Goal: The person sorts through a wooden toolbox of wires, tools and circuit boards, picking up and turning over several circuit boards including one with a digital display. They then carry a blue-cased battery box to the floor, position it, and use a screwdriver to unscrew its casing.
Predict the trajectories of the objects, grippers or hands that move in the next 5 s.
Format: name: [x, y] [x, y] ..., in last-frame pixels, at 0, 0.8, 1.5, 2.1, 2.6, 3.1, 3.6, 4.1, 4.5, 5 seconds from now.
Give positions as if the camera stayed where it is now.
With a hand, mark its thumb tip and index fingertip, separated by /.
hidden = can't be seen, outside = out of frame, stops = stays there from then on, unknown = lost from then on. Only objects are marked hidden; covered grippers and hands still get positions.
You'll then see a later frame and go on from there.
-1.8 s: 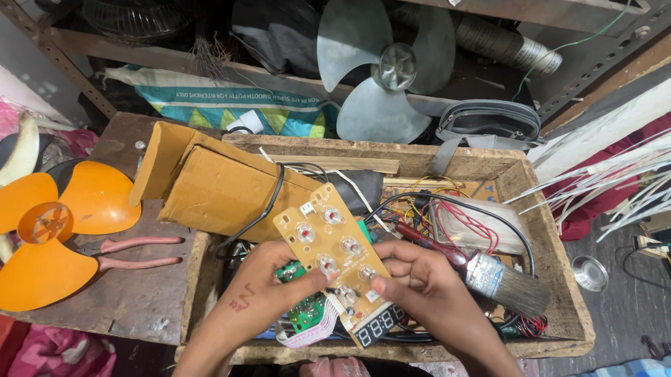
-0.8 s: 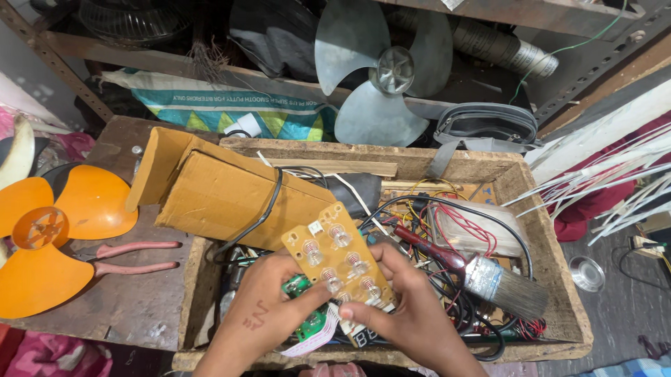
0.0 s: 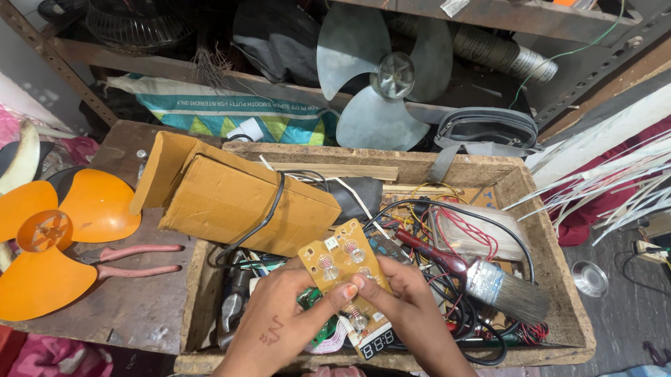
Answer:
circuit board with digital display: [351, 285] [346, 295] [351, 303] [342, 310] [341, 309] [337, 293] [327, 289] [376, 251] [394, 245] [402, 253]
small circuit board with heatsink: [318, 314] [317, 319] [322, 322] [363, 249] [362, 246] [355, 239] [343, 231] [336, 262] [326, 254] [335, 273]
left hand: [352, 294]/[351, 276] [332, 271]/[332, 288] [328, 266]/[330, 284] [326, 264]/[334, 268] [324, 259]/[333, 272] [329, 264]/[332, 267] [312, 257]/[316, 262] [318, 256]/[327, 239] [328, 279]/[322, 240] [349, 279]/[339, 279]
right hand: [357, 281]/[343, 268] [359, 268]/[364, 284] [357, 271]/[358, 281] [344, 299]/[345, 290] [346, 307]/[339, 290] [347, 305]/[341, 286] [345, 322]/[345, 278] [397, 259]/[380, 232] [413, 249]/[395, 231] [420, 249]/[440, 207]

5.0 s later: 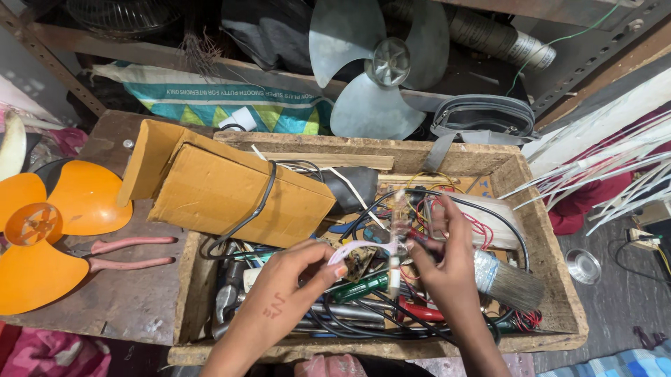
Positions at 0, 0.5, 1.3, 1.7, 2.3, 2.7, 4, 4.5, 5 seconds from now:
circuit board with digital display: [397, 243] [390, 255] [400, 250] [373, 270] [366, 270] [375, 248] [360, 233] stops
small circuit board with heatsink: [330, 264] [346, 254] [338, 235] [342, 247] [348, 225] [350, 196] [337, 200] stops
left hand: [344, 270]/[334, 270] [368, 275]/[366, 221] [343, 211]/[348, 203] [323, 200]/[347, 197] [345, 216]/[342, 197] [349, 185]/[350, 171] [333, 192]/[335, 176] [333, 190]/[338, 179] [336, 196]/[335, 179]
right hand: [415, 240]/[436, 197] [411, 233]/[405, 202] [390, 224]/[388, 194] [372, 239]/[363, 216] [369, 228]/[371, 205] [379, 198]/[383, 177] [363, 189]/[360, 178] [361, 190]/[357, 182] [359, 190]/[362, 185]

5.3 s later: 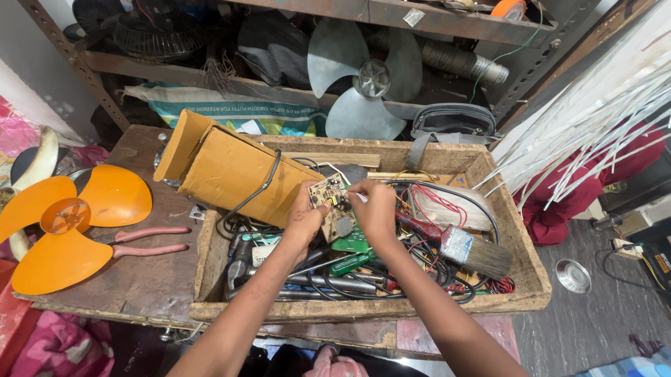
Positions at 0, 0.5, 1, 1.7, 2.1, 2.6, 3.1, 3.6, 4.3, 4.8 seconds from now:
circuit board with digital display: [351, 237] [340, 240] [335, 244] [334, 251] [316, 230] [335, 228] [337, 217] stops
small circuit board with heatsink: [333, 207] [334, 209] [335, 206] [329, 211] [234, 192] [280, 221] [284, 226] [296, 214] [283, 228] [283, 228]
translucent plastic case: [451, 208] [451, 208] [451, 208] [451, 208] [433, 205] [430, 204] [444, 175] [445, 199] stops
coil of thin red wire: [438, 208] [438, 208] [438, 208] [438, 208] [438, 208] [426, 206] [452, 175] [429, 203] stops
left hand: [331, 202]/[326, 182] [330, 205]/[327, 187] [336, 197]/[324, 188] [336, 224]/[320, 191] [247, 203]/[217, 163] [324, 254]/[328, 208] [340, 277]/[350, 239] [315, 227]/[326, 204] [326, 277]/[331, 229] [309, 277]/[327, 225]
right hand: [346, 192]/[349, 185] [365, 204]/[358, 198] [345, 204]/[340, 199] [336, 211]/[335, 208] [440, 203]/[438, 187] [422, 222]/[422, 176] [441, 183]/[446, 142] [444, 208]/[436, 172] [367, 248]/[359, 226] [366, 250]/[364, 235]

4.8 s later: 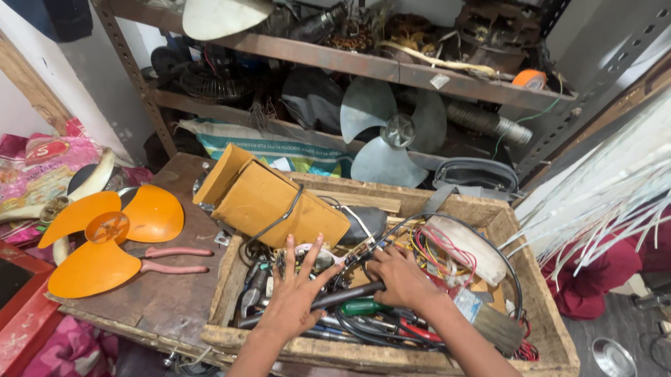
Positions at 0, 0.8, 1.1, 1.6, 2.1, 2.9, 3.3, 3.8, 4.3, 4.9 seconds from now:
green screwdriver handle: [363, 307] [363, 307] [363, 307] [363, 307] [382, 312] [438, 271] [426, 304] [426, 304] [426, 304] [392, 272]
metal screwdriver shaft: [364, 295] [364, 295] [364, 295] [364, 295] [364, 295] [350, 295] [351, 317] [394, 252] [413, 236] [391, 253]
long dark metal rod: [325, 302] [322, 296] [322, 296] [322, 296] [317, 290] [316, 274] [311, 271] [309, 272] [308, 272] [319, 289]
left hand: [319, 316]/[343, 264] [332, 308]/[342, 269] [333, 309]/[333, 275] [313, 315]/[312, 273] [298, 319]/[302, 272] [288, 303]/[288, 285] [284, 299]/[283, 283] [285, 297]/[285, 282] [288, 295]/[284, 277] [325, 281]/[309, 249]
right hand: [379, 296]/[379, 280] [379, 305]/[390, 271] [390, 299]/[397, 279] [414, 313]/[403, 299] [408, 316]/[399, 298] [391, 314]/[381, 297] [356, 332]/[347, 320] [410, 271]/[401, 270] [421, 265]/[417, 256] [395, 285]/[389, 269]

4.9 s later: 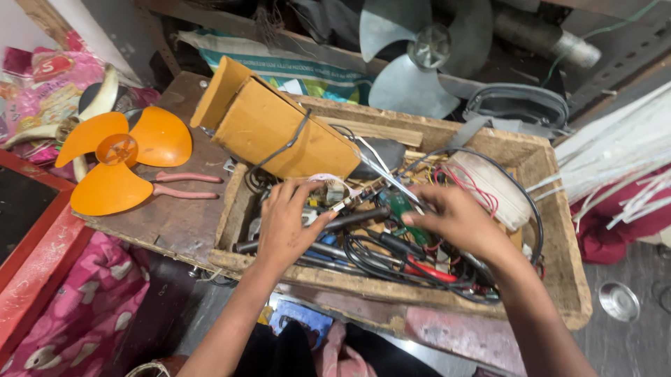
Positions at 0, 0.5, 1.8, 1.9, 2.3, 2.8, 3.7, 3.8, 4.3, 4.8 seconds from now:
green screwdriver handle: [403, 213] [343, 165] [285, 169] [291, 166] [247, 152] [227, 90] [257, 75] [268, 93] [226, 34] [260, 75]
metal screwdriver shaft: [404, 192] [359, 147] [422, 216] [417, 226] [378, 171] [309, 172] [336, 146] [344, 146] [334, 111] [352, 105]
left hand: [335, 214]/[320, 182] [356, 186]/[355, 182] [289, 166]/[315, 169] [295, 164]/[316, 171] [267, 156]/[265, 145] [236, 79]/[241, 94] [272, 65]/[273, 79] [278, 80]/[281, 94] [190, 16]/[233, 29] [245, 61]/[270, 66]
right hand: [407, 223]/[402, 207] [358, 171]/[346, 161] [368, 194]/[355, 190] [367, 204]/[353, 199] [377, 176]/[380, 148] [342, 226]/[337, 208] [347, 161]/[343, 157] [352, 159]/[350, 144] [321, 110]/[317, 110] [347, 113]/[353, 109]

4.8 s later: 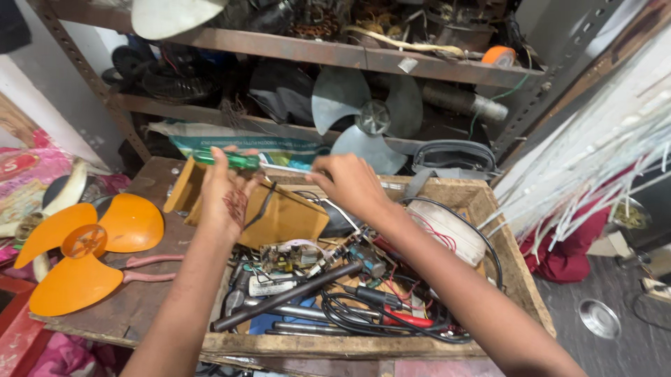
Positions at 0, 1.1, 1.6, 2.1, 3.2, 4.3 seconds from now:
green screwdriver handle: [226, 159] [254, 184] [283, 218] [302, 254] [363, 189] hidden
metal screwdriver shaft: [312, 173] [309, 236] [352, 252] [386, 274] [401, 249] [498, 267]
paintbrush with red handle: [448, 288] [448, 288] [448, 288] [448, 288] [448, 288] [402, 326]
left hand: [213, 144]/[237, 145] [279, 198]/[272, 188] [309, 265]/[295, 236] [309, 279]/[303, 262] [305, 282]/[298, 272] [302, 268]/[298, 260]
right hand: [311, 178]/[315, 173] [315, 245]/[318, 250] [355, 258]/[352, 249] [385, 277]/[377, 267] [405, 261]/[405, 251] [426, 268]/[429, 262]

